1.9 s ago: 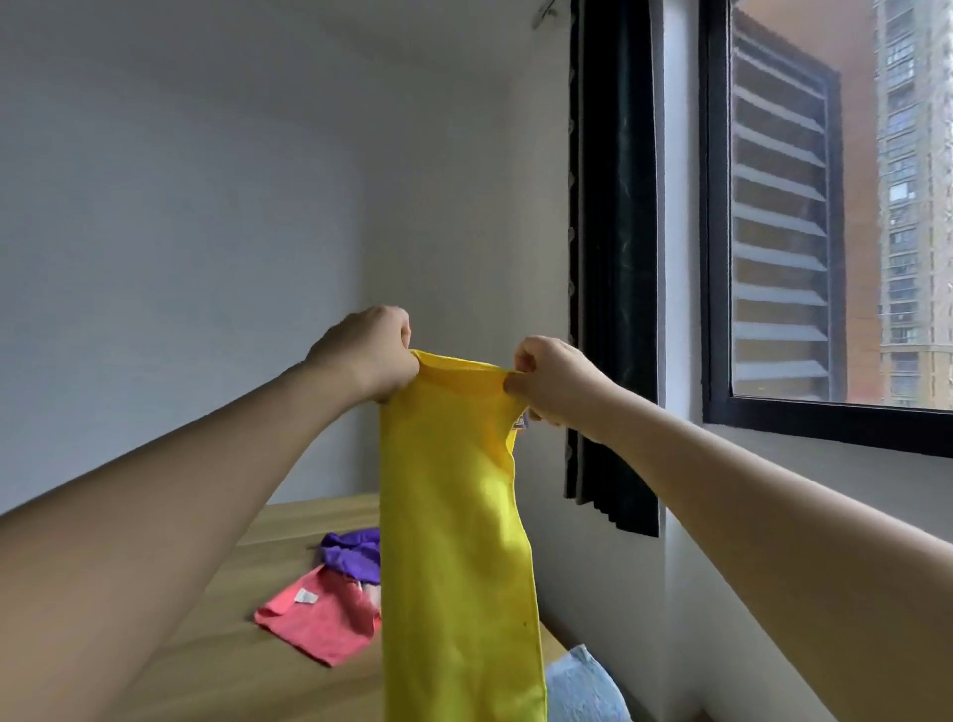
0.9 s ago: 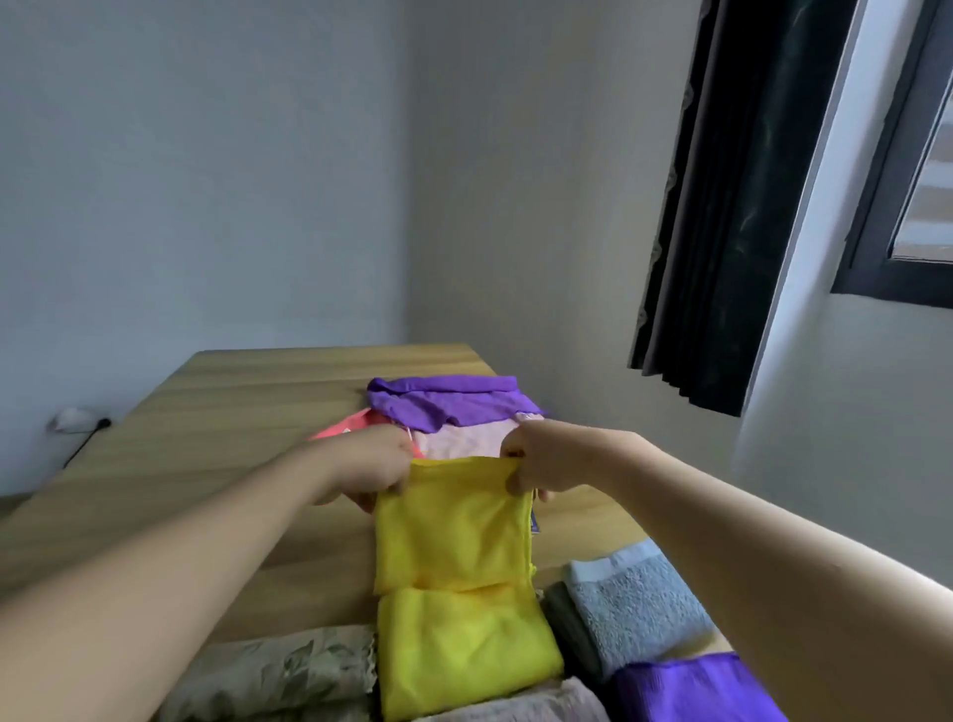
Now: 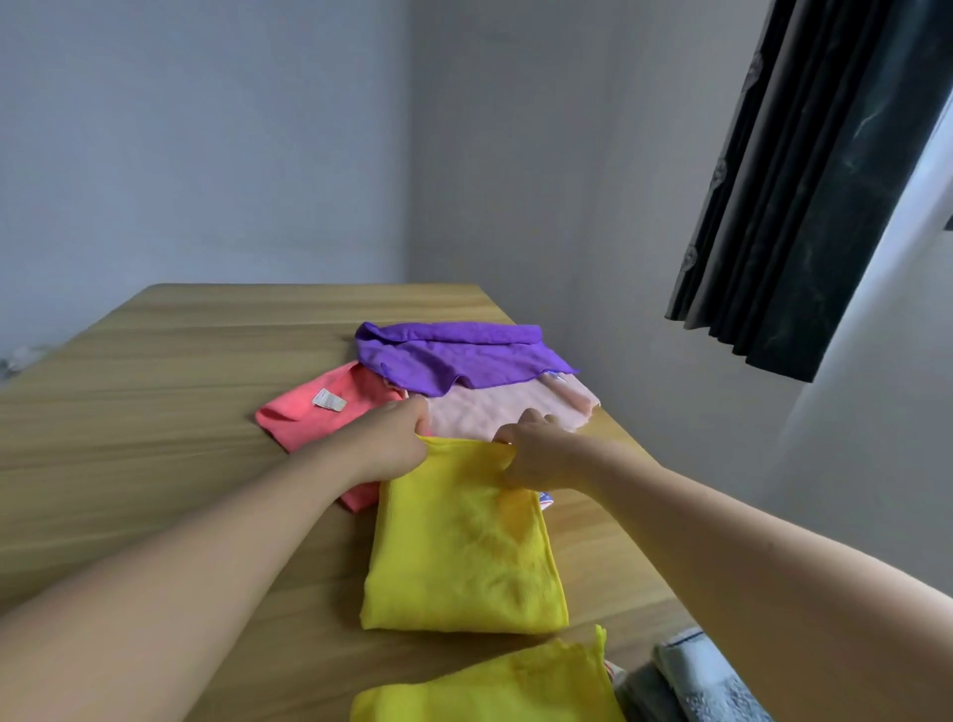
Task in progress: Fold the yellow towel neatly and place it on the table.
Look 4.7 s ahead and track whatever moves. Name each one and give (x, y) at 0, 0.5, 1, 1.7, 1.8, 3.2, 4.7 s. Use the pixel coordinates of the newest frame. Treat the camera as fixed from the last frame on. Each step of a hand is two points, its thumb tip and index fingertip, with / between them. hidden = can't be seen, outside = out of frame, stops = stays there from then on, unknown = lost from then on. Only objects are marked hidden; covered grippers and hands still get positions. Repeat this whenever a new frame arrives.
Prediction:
yellow towel: (462, 539) (452, 564) (500, 462) (505, 603) (501, 592) (526, 458) (565, 542)
left hand: (417, 447)/(423, 442) (389, 454)/(427, 424) (439, 347)/(454, 331) (445, 457)/(416, 469) (455, 432)/(471, 444) (417, 362)/(435, 352) (498, 493)/(492, 495)
right hand: (511, 464)/(491, 442) (520, 470)/(499, 445) (598, 390)/(570, 376) (578, 531)/(565, 484) (560, 530)/(541, 468) (582, 349)/(557, 325) (617, 472)/(599, 477)

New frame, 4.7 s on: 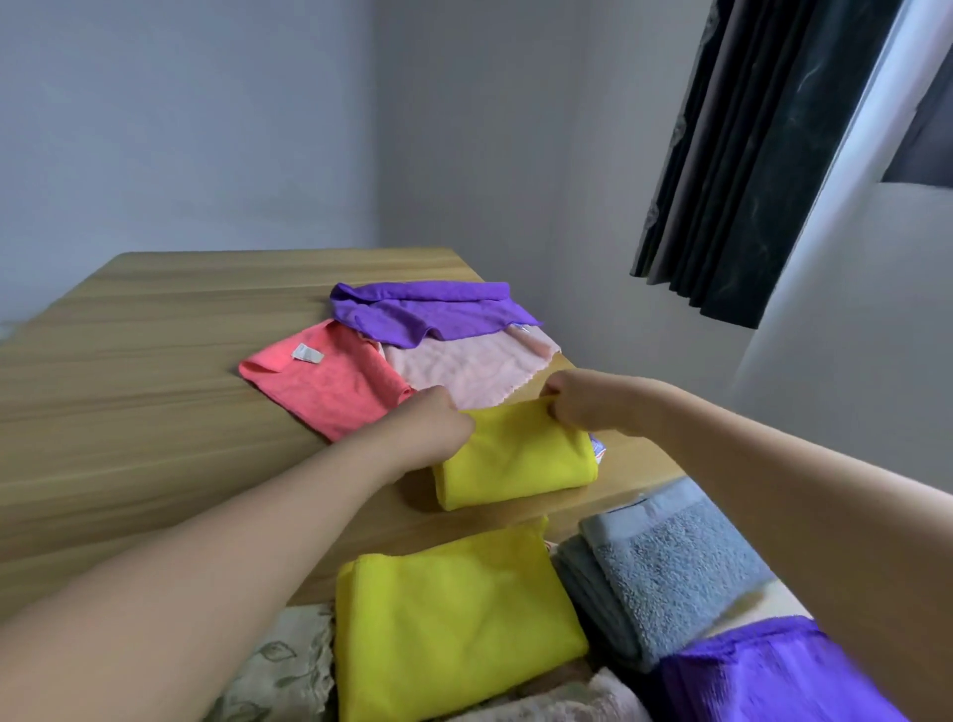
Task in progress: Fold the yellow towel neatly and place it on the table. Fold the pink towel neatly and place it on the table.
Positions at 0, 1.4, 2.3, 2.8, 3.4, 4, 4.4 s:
yellow towel: (515, 454) (568, 477) (592, 467) stops
coral pink towel: (328, 378) (328, 378) (317, 376) (326, 378) (338, 394) (360, 211) (325, 217)
pale pink cloth: (471, 366) (471, 366) (471, 366) (471, 366) (471, 366) (349, 236) hidden
left hand: (459, 420)/(455, 423) (534, 460)/(521, 449) (324, 432)/(331, 430) (291, 412)/(298, 385) (291, 420)/(311, 397) (182, 62)/(187, 78) outside
right hand: (563, 399)/(550, 407) (605, 425)/(606, 427) (371, 422)/(372, 388) (376, 403)/(382, 412) (362, 390)/(369, 394) (442, 63)/(409, 45) outside

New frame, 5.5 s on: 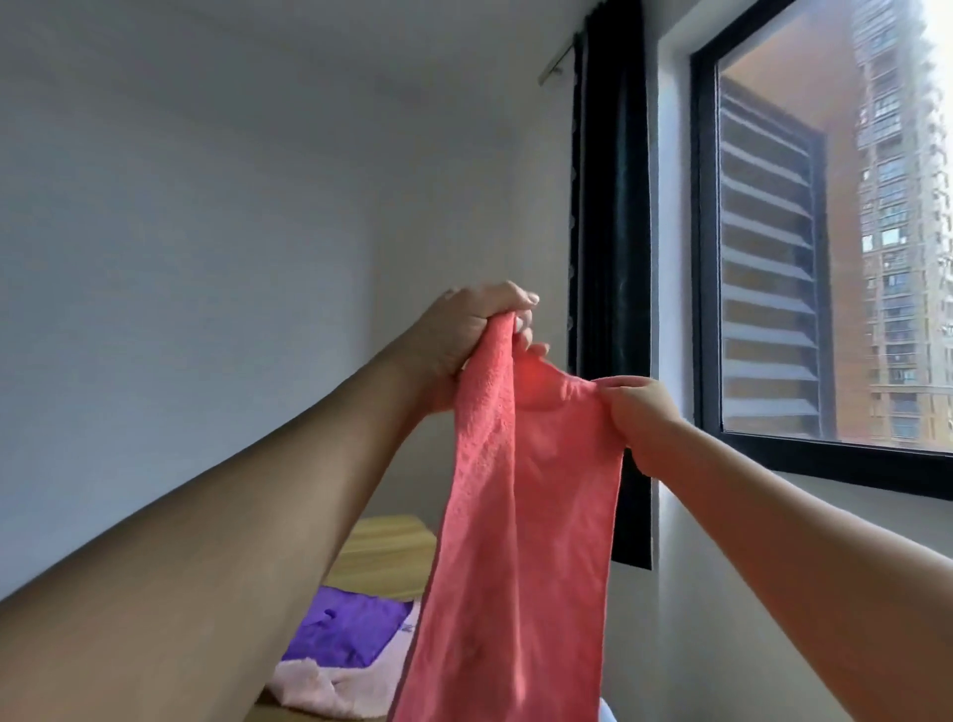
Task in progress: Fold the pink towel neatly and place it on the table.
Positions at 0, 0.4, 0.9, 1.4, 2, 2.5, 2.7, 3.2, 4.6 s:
coral pink towel: (521, 536) (600, 491) (579, 480) (592, 483) (587, 489) (515, 535) (473, 576) (416, 505) (400, 688)
left hand: (537, 308)/(523, 325) (548, 289)/(589, 302) (547, 277)/(554, 257) (574, 268)/(576, 266) (533, 282)/(484, 301) (502, 356)/(486, 339) (446, 437)/(440, 434) (393, 421)/(393, 421) (356, 634)/(365, 631)
right hand: (595, 399)/(581, 391) (637, 358)/(608, 348) (611, 287)/(593, 301) (643, 274)/(629, 308) (641, 299)/(651, 306) (603, 371)/(579, 372) (555, 413)/(530, 420) (471, 441)/(465, 424) (421, 626)/(416, 633)

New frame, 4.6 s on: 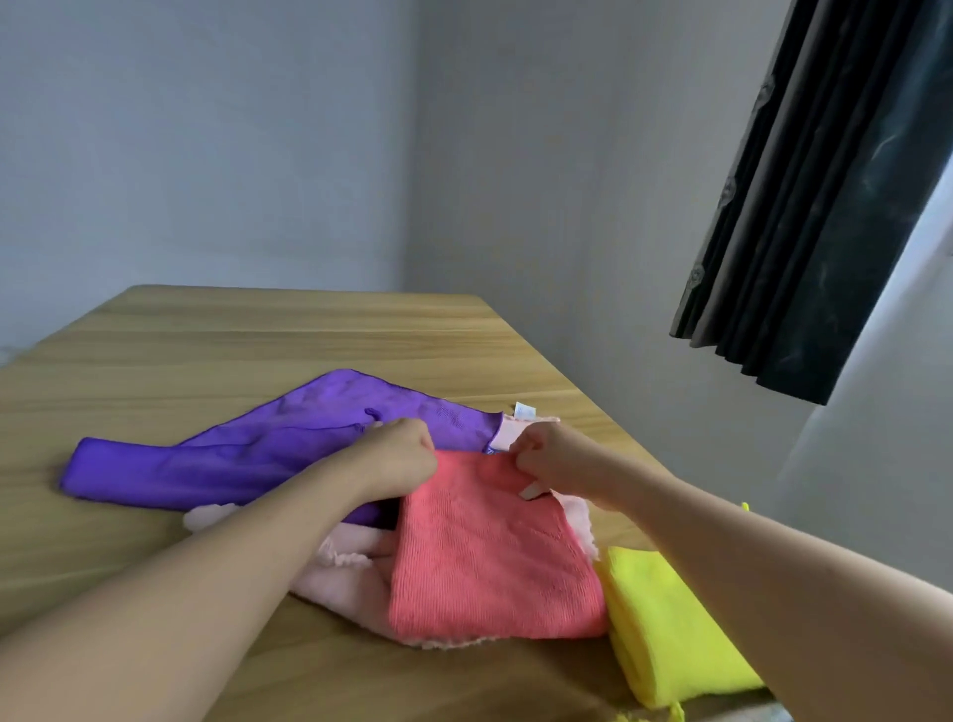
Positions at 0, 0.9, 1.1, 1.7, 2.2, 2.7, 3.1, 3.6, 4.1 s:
coral pink towel: (491, 551) (503, 550) (499, 545) (654, 548) outside hidden hidden outside (466, 568)
left hand: (415, 460)/(430, 459) (442, 451)/(444, 450) (470, 414)/(486, 410) (617, 267)/(700, 212) (741, 281)/(869, 285) unknown
right hand: (526, 462)/(514, 467) (542, 466)/(536, 471) (536, 470)/(515, 410) (823, 410)/(810, 383) outside unknown

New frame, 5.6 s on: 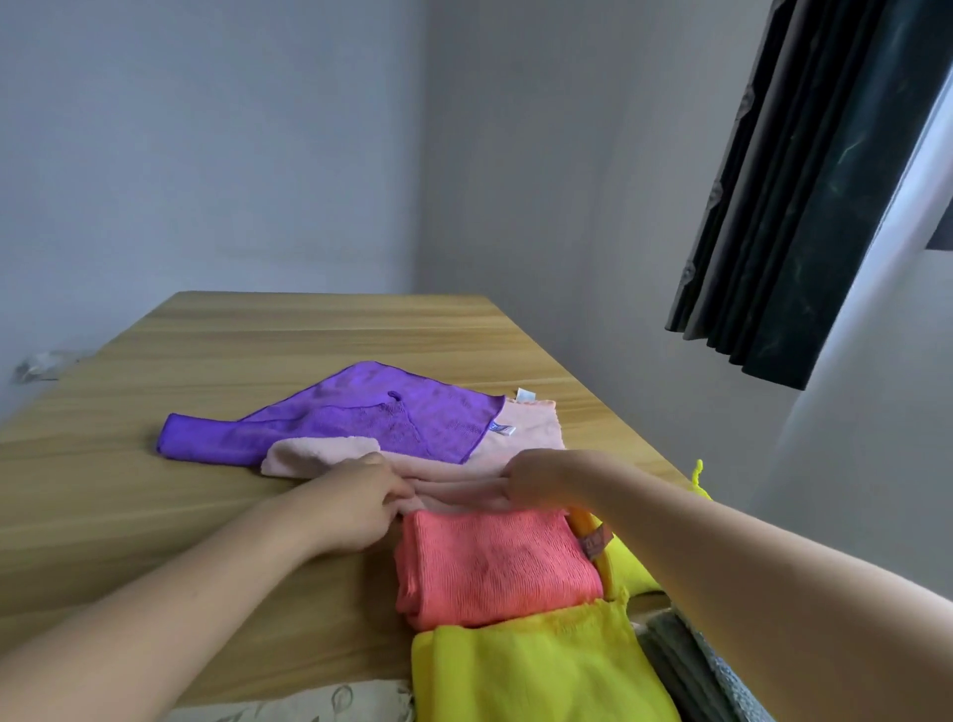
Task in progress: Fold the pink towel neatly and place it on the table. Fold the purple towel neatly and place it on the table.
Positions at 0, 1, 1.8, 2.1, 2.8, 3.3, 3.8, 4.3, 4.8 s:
purple towel: (357, 414) (304, 387) (335, 355) (387, 239) hidden hidden hidden hidden hidden
pale pink cloth: (454, 473) (450, 423) stops
left hand: (408, 497)/(426, 506) (311, 410)/(324, 421) (289, 386)/(284, 390) (343, 227)/(334, 228) unknown
right hand: (505, 486)/(512, 493) (407, 394)/(402, 391) (439, 297)/(445, 318) (532, 170)/(530, 190) outside unknown

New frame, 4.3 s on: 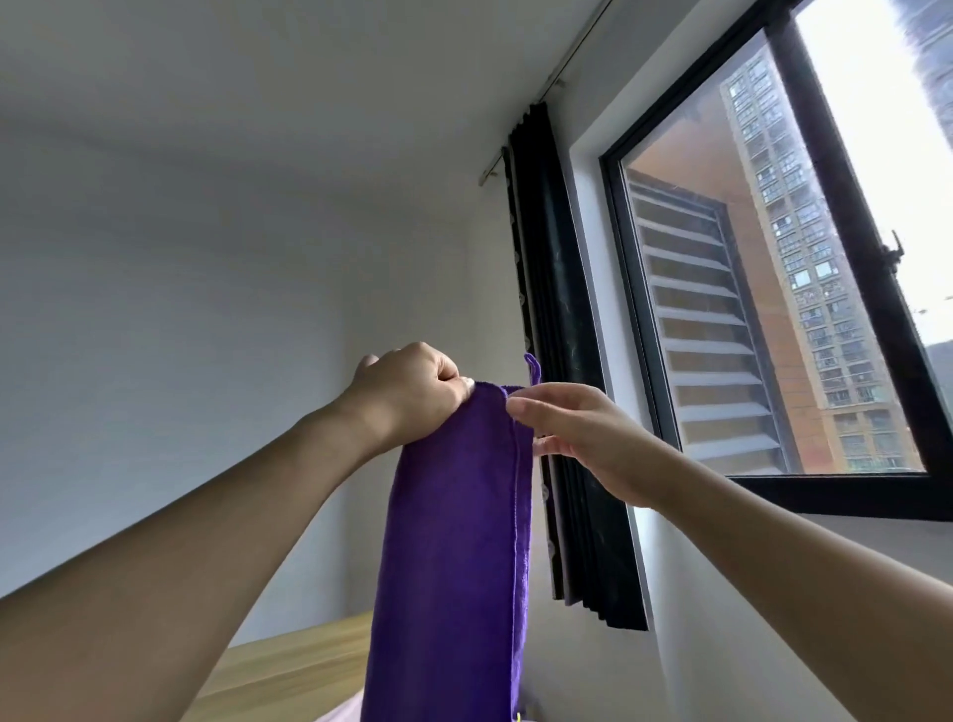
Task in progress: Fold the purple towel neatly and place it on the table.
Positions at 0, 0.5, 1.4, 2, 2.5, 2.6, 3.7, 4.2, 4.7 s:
purple towel: (454, 554) (522, 569) (466, 614) (395, 622) (365, 639) (369, 702) outside outside (373, 704)
left hand: (472, 369)/(444, 405) (485, 404)/(450, 433) (430, 479)/(410, 475) (361, 525)/(356, 528) (328, 627)/(333, 623) (322, 706)/(333, 708) outside/(362, 705) outside/(335, 718) (345, 664)/(352, 657)
right hand: (507, 408)/(493, 415) (533, 412)/(525, 425) (508, 485)/(492, 495) (433, 514)/(429, 506) (411, 587)/(406, 587) (415, 659)/(405, 665) (407, 714)/(392, 708) outside (399, 677)/(406, 676)

